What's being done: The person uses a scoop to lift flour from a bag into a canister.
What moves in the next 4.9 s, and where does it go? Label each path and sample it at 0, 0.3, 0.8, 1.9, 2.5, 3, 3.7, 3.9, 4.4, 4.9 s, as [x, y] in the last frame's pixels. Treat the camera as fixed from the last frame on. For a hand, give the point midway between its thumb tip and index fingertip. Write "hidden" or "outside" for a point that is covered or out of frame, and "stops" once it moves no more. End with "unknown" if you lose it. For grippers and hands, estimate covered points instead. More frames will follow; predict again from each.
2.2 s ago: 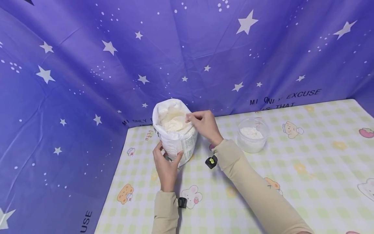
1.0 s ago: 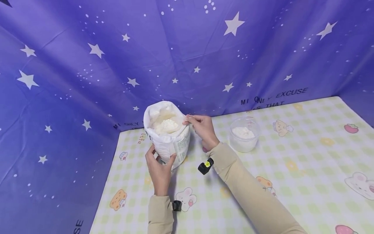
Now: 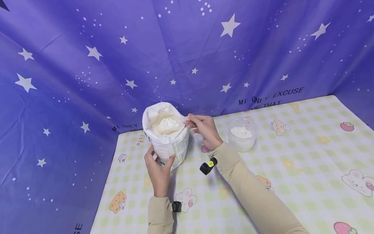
translucent plastic scoop: [172, 124] [173, 123] [177, 120] [198, 115] [215, 113] [228, 114] [243, 115] [247, 115] [251, 119] [254, 121]
right hand: [192, 117] [193, 116] [198, 114] [221, 108] [241, 106] [255, 107] [271, 108] [274, 109] [280, 109] [282, 110]

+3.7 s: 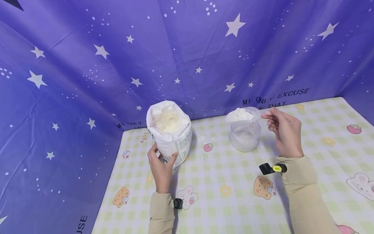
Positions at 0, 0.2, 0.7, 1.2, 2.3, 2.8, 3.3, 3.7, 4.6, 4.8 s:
translucent plastic scoop: [247, 115] [250, 116] [254, 119] [257, 121] [258, 121] [258, 120] [258, 119] [257, 119] [252, 114] [247, 112]
right hand: [275, 109] [278, 109] [284, 110] [286, 110] [281, 108] [278, 109] [276, 109] [273, 110] [272, 106] [267, 104]

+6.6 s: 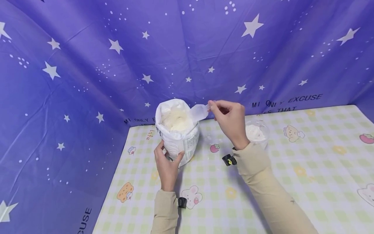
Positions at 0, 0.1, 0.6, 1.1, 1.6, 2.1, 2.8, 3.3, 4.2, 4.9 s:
translucent plastic scoop: [200, 112] [198, 113] [192, 117] [186, 121] [183, 123] stops
right hand: [214, 105] [211, 106] [203, 109] [194, 115] [191, 119] [193, 121] [193, 121] [194, 122] [198, 118] [204, 117]

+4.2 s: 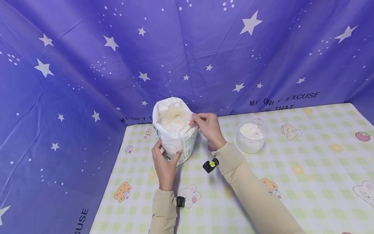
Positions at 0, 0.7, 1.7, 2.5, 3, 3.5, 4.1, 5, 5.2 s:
translucent plastic scoop: [182, 124] [182, 123] [186, 119] [200, 117] [211, 118] [222, 118] [235, 118] [255, 119] [258, 119]
right hand: [196, 117] [202, 116] [210, 114] [225, 114] [237, 115] [248, 115] [261, 115] [283, 116] [287, 116]

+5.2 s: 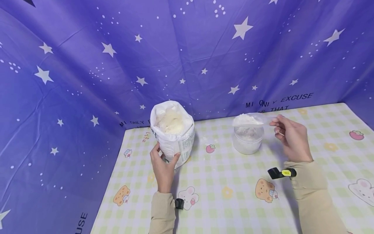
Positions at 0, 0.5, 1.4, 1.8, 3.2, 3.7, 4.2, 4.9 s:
translucent plastic scoop: [253, 120] [259, 121] [267, 123] [269, 123] [260, 124] [261, 124] [263, 121] [263, 119]
right hand: [280, 117] [287, 117] [295, 117] [296, 116] [276, 113] [275, 115] [279, 114] [282, 113]

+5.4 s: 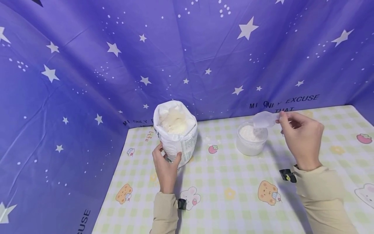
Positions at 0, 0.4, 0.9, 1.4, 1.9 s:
translucent plastic scoop: [266, 120] [252, 121] [238, 128] [229, 138] hidden
right hand: [285, 115] [275, 120] [264, 125] [252, 134] unknown

